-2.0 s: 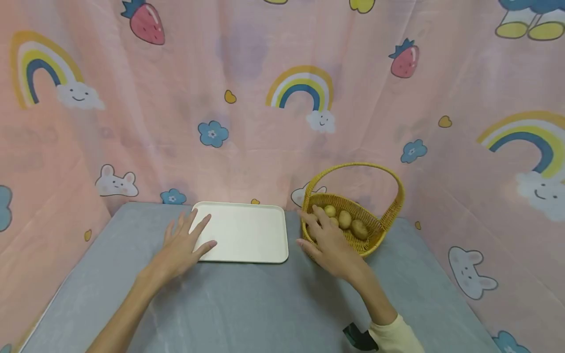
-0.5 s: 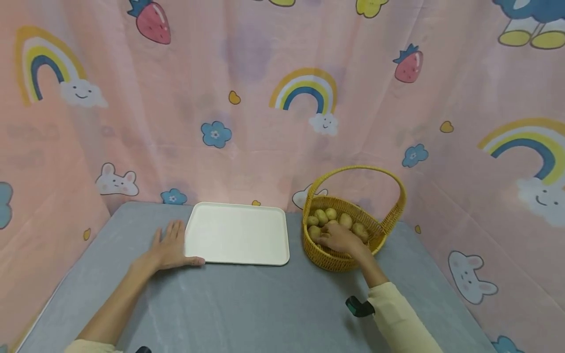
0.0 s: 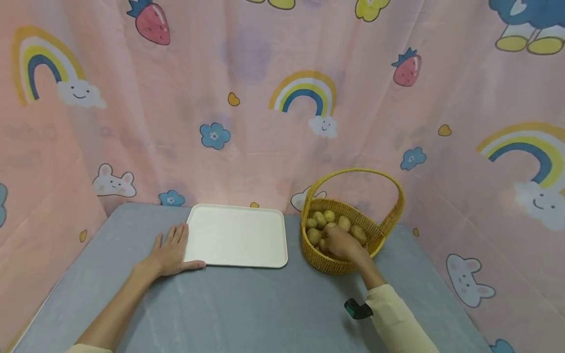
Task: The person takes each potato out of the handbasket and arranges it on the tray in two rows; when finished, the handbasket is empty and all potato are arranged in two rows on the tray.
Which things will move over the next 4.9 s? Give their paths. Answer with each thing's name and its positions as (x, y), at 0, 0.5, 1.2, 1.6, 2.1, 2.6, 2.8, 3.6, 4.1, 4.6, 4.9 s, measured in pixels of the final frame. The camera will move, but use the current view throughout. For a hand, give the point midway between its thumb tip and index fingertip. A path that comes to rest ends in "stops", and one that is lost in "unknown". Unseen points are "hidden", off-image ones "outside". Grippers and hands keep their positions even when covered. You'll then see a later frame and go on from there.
small yellow potato: (324, 245) (325, 247) (295, 228) (229, 211) (204, 209) (203, 213) (204, 213) (196, 211) stops
right hand: (332, 243) (336, 246) (298, 223) (235, 206) (212, 205) (216, 210) (218, 209) (211, 209) (215, 206) (231, 211) (281, 213)

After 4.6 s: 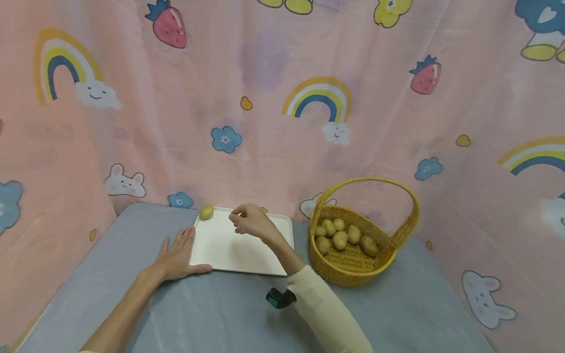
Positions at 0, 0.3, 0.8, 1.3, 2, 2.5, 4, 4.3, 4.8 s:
small yellow potato: (322, 245) (322, 245) (322, 245) (322, 245) (327, 240) (324, 237) (233, 215) stops
right hand: (240, 216) (291, 220) (338, 219) (329, 240) (335, 233) (337, 222) (243, 209) stops

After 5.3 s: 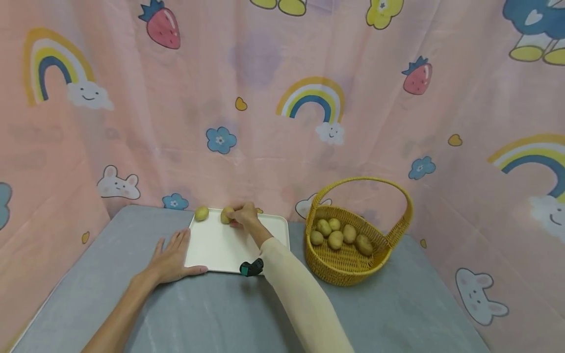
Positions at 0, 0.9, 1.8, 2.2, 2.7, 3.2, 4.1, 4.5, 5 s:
small yellow potato: (323, 227) (323, 227) (323, 227) (323, 227) (323, 227) (325, 227) (325, 219) (313, 235) (264, 219)
right hand: (238, 213) (242, 213) (333, 212) (328, 217) (329, 224) (330, 221) (331, 211) (318, 227) (272, 215)

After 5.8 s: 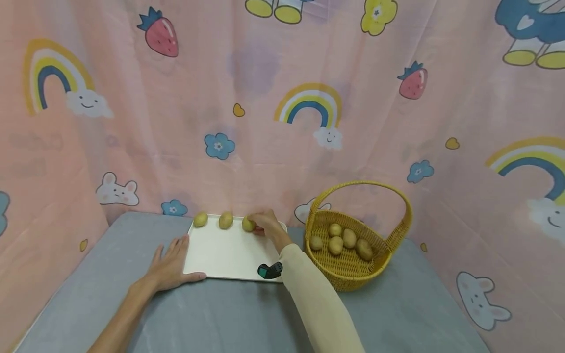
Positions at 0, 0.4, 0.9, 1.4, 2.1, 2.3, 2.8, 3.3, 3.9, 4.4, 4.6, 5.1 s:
small yellow potato: (335, 245) (335, 245) (335, 245) (335, 245) (335, 245) (335, 245) (335, 245) (335, 245) (335, 245) (334, 246) (335, 247) (342, 234)
right hand: (258, 217) (264, 217) (264, 219) (268, 215) (286, 230) (315, 229) (347, 214) (345, 225) (344, 234) (339, 239) (341, 238) (347, 234)

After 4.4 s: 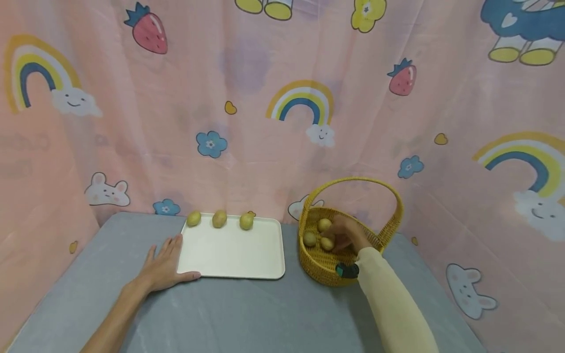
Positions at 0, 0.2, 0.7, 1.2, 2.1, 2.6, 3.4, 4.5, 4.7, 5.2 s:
small yellow potato: (328, 242) (328, 243) (335, 230) (291, 241) (270, 224) stops
right hand: (333, 235) (334, 234) (340, 230) (291, 231) (276, 224) (278, 223) (277, 224) (329, 217) (327, 217) (320, 233)

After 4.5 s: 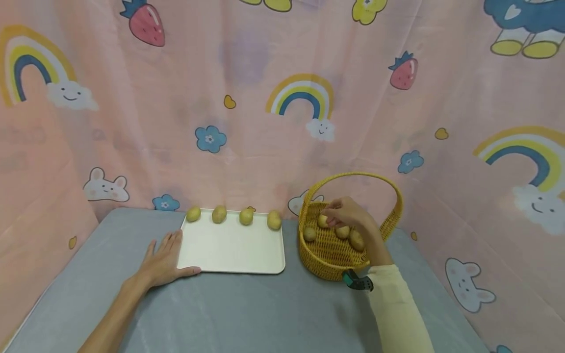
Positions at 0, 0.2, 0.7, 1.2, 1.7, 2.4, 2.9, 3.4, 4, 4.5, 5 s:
small yellow potato: (309, 234) (309, 234) (309, 234) (309, 233) (314, 227) (275, 237) (203, 247) (189, 250) stops
right hand: (329, 212) (327, 212) (320, 228) (316, 232) (323, 225) (281, 235) (212, 245) (199, 245) (196, 245) (197, 242) (211, 236)

